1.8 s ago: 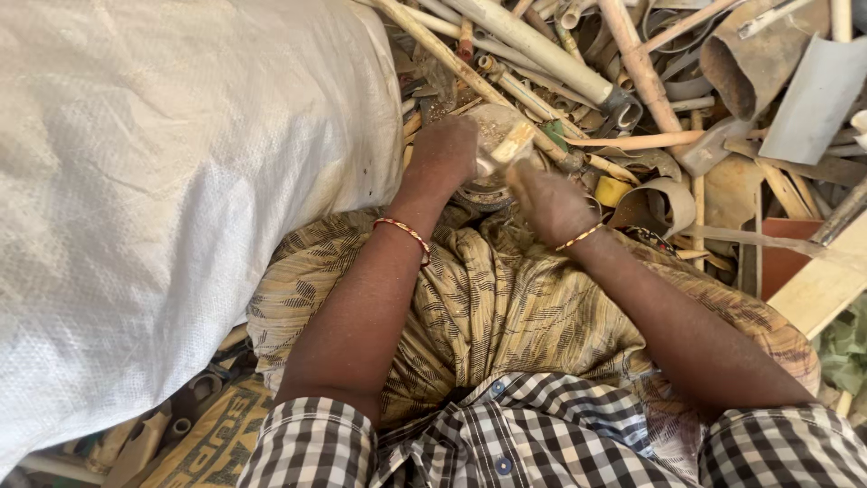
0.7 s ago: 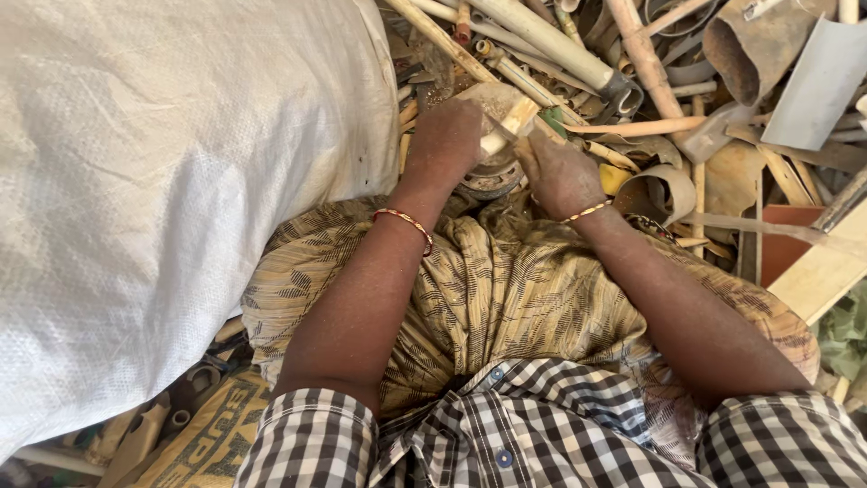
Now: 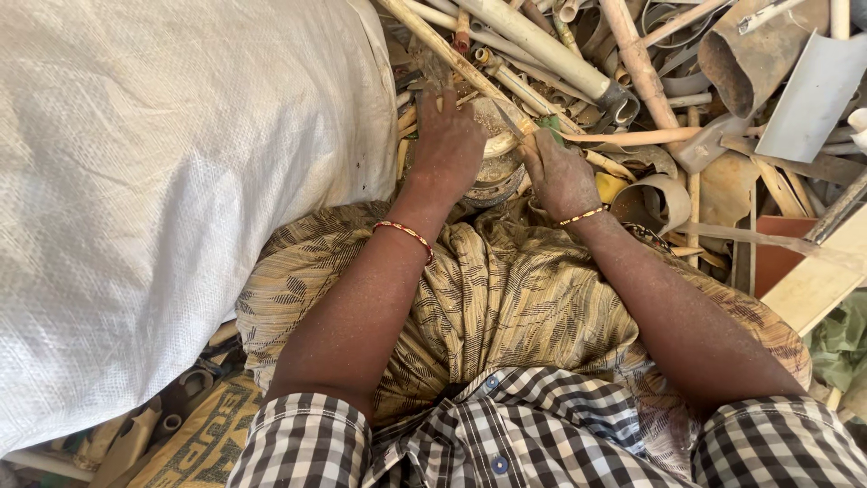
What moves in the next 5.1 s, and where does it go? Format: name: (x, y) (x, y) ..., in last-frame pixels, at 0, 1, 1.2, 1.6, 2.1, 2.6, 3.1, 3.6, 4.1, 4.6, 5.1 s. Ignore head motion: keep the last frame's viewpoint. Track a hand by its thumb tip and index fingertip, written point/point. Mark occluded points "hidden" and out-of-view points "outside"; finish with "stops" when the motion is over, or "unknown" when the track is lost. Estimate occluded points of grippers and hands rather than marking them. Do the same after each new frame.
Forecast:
cream curved PVC pipe: (493, 148) (501, 143) (496, 144) (499, 143) (499, 139) (497, 143) (497, 145) (496, 146) (499, 145) (520, 117) (528, 117)
wooden-handled knife: (523, 138) (510, 150) (528, 129) (533, 127) (519, 140) (535, 130) (522, 142) (514, 150) (513, 156) (565, 114) (596, 90)
left hand: (473, 131)/(465, 120) (475, 152)/(464, 166) (468, 146)/(461, 165) (468, 144)/(462, 165) (473, 144)/(468, 158) (472, 146)/(466, 161) (483, 162)/(470, 157) (488, 174)/(466, 159) (492, 175)/(465, 158) (491, 138)/(497, 124) (464, 101)/(507, 50)
right hand: (523, 149)/(538, 146) (520, 149)/(533, 158) (529, 140)/(544, 141) (530, 142)/(547, 142) (524, 143)/(537, 144) (535, 137)/(548, 145) (524, 146)/(535, 151) (522, 148)/(528, 149) (522, 150)/(530, 159) (560, 107)/(561, 118) (564, 103)/(569, 87)

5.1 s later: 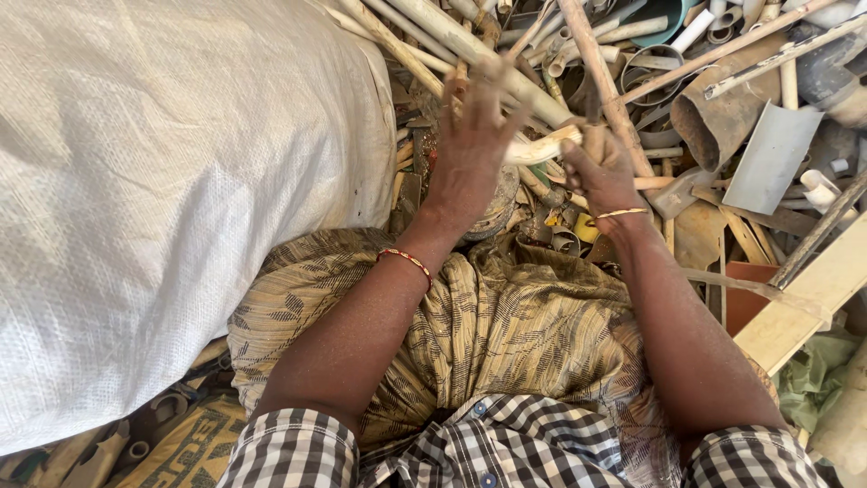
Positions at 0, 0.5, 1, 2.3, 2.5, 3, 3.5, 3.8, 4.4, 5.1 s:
cream curved PVC pipe: (531, 152) (534, 170) (516, 149) stops
wooden-handled knife: (592, 133) (591, 130) (556, 140) (554, 142) (537, 147) (555, 146) (536, 149) (565, 140) (544, 147) (564, 129)
left hand: (474, 134)/(516, 92) (536, 172)/(539, 176) (525, 146)/(527, 128) (522, 151)/(530, 143) (523, 151)/(530, 144) (523, 155)/(523, 139) (521, 150)/(520, 134) (523, 152)/(522, 133) (522, 145)/(532, 140) (523, 145)/(532, 144)
right hand: (564, 142)/(567, 129) (564, 153)/(574, 122) (558, 150)/(554, 147) (548, 150)/(555, 146) (534, 159)/(547, 149) (547, 151)/(555, 158) (537, 161)/(549, 146) (557, 141)/(555, 141) (546, 157)/(553, 144) (569, 136)/(568, 139)

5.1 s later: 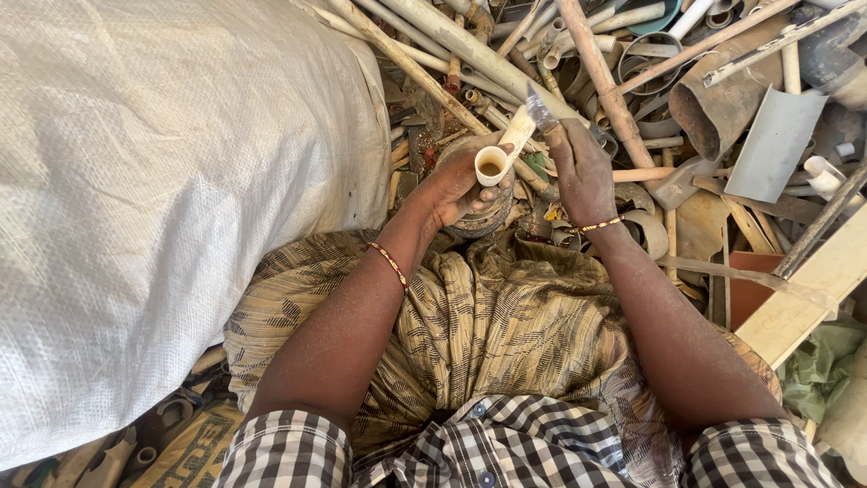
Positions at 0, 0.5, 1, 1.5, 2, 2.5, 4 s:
wooden-handled knife: (550, 127) (538, 133) (542, 131) (546, 128) (526, 142) (537, 138) (544, 136)
left hand: (509, 145)/(519, 143) (504, 148)/(516, 148) (505, 146)/(513, 152) (506, 150)/(516, 150) (509, 155)/(502, 129) (508, 157)/(501, 127) (515, 153)/(512, 153)
right hand: (555, 134)/(556, 137) (547, 140)/(551, 135) (543, 143)/(548, 134) (543, 141)/(545, 137) (540, 142)/(546, 142) (539, 140)/(550, 145) (532, 154)/(550, 135)

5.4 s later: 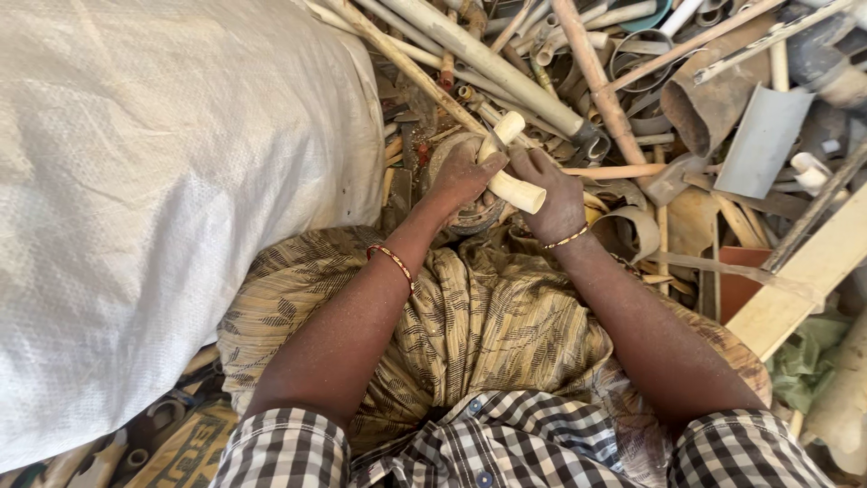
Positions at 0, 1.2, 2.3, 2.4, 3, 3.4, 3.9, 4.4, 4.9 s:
wooden-handled knife: (504, 149) (512, 152) (525, 148) (548, 141) (537, 138) (523, 155) (546, 138) (543, 124) (543, 126)
left hand: (506, 154)/(503, 157) (510, 163)/(497, 153) (506, 163)/(497, 143) (508, 164)/(497, 144) (509, 171)/(488, 145) (512, 168)/(494, 142) (507, 159)/(497, 149) (501, 138)/(499, 129) (505, 145)/(505, 133)
right hand: (528, 176)/(521, 145) (522, 164)/(526, 148) (529, 148)/(540, 138) (548, 131)/(553, 129) (535, 142)/(536, 135) (533, 145)/(541, 139) (544, 134)/(553, 134) (545, 137)/(554, 123) (533, 138)/(539, 127)

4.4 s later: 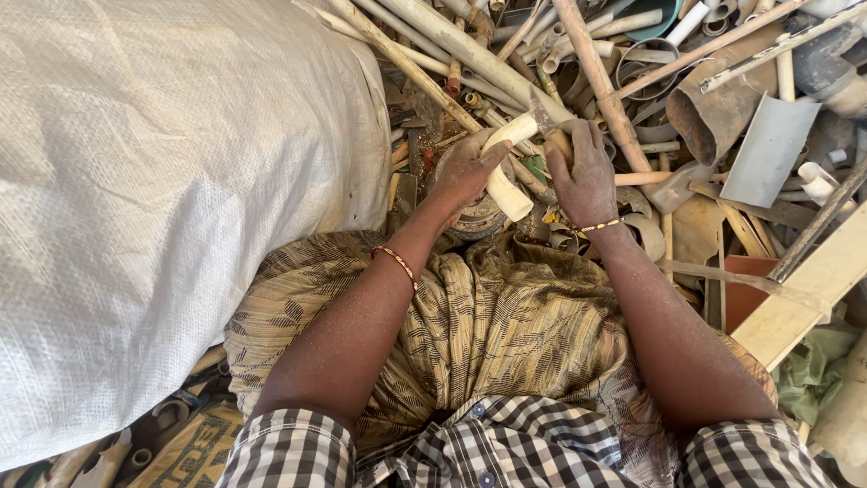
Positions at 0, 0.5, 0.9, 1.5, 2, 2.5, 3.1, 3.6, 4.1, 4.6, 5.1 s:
cream curved PVC pipe: (490, 159) (494, 162) (490, 164) (491, 166) (491, 165) (495, 161) (503, 159) (516, 173) (505, 165) stops
wooden-handled knife: (550, 131) (549, 133) (526, 146) (527, 147) (526, 150) (543, 140) (570, 133) (564, 125) (527, 149) (551, 136) (530, 151)
left hand: (507, 144)/(505, 136) (511, 151)/(511, 140) (505, 149)/(504, 138) (508, 156)/(502, 139) (508, 156)/(503, 139) (500, 147)/(504, 155) (509, 145)/(516, 155) (521, 179)/(525, 178) (514, 171)/(514, 154) stops
right hand: (552, 145)/(561, 130) (539, 145)/(545, 134) (533, 150)/(539, 153) (531, 156)/(543, 141) (528, 156)/(539, 148) (532, 157)/(543, 145) (555, 149)/(564, 141) (547, 142)/(554, 149) (535, 153)/(542, 141) (544, 146)/(549, 140) (532, 154)/(542, 146)

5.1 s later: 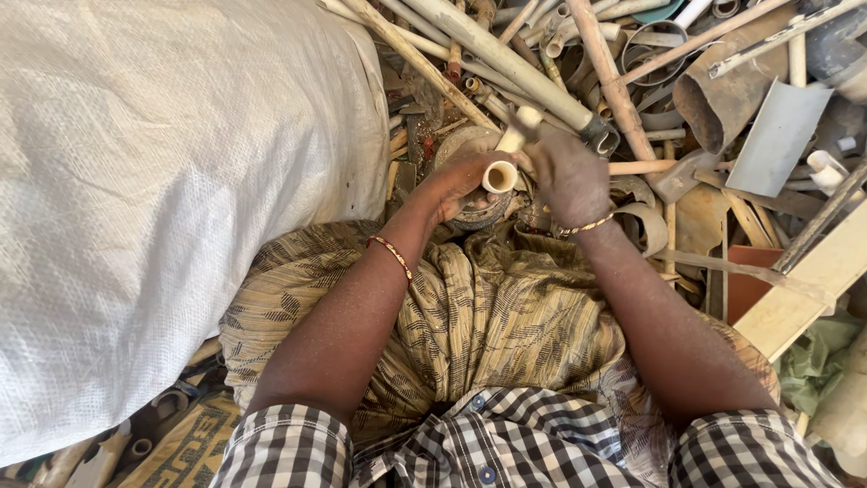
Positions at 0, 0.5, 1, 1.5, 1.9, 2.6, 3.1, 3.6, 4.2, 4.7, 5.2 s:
cream curved PVC pipe: (505, 150) (498, 153) (503, 146) (503, 149) (499, 152) (498, 154) (494, 141) (493, 148) (490, 145) (487, 144) (505, 136)
wooden-handled knife: (530, 138) (521, 146) (532, 135) (527, 138) (533, 133) (545, 128) (553, 115) (518, 142) (526, 136) (538, 128) (555, 123)
left hand: (512, 156)/(513, 148) (507, 158)/(503, 134) (495, 133)/(507, 149) (489, 141)/(505, 152) (496, 145)/(505, 140) (507, 141)/(507, 137) (522, 151)/(504, 132) (519, 161)/(510, 126) (516, 157)/(513, 138) (512, 155)/(512, 153) (531, 169)/(522, 143)
right hand: (532, 141)/(543, 133) (529, 140)/(540, 139) (527, 147)/(532, 140) (523, 147)/(528, 147) (528, 144)/(531, 150) (549, 129)/(553, 127) (557, 124)/(556, 126) (535, 139)/(539, 141) (537, 139)/(546, 135) (534, 147)/(549, 126) (556, 131)/(559, 130)

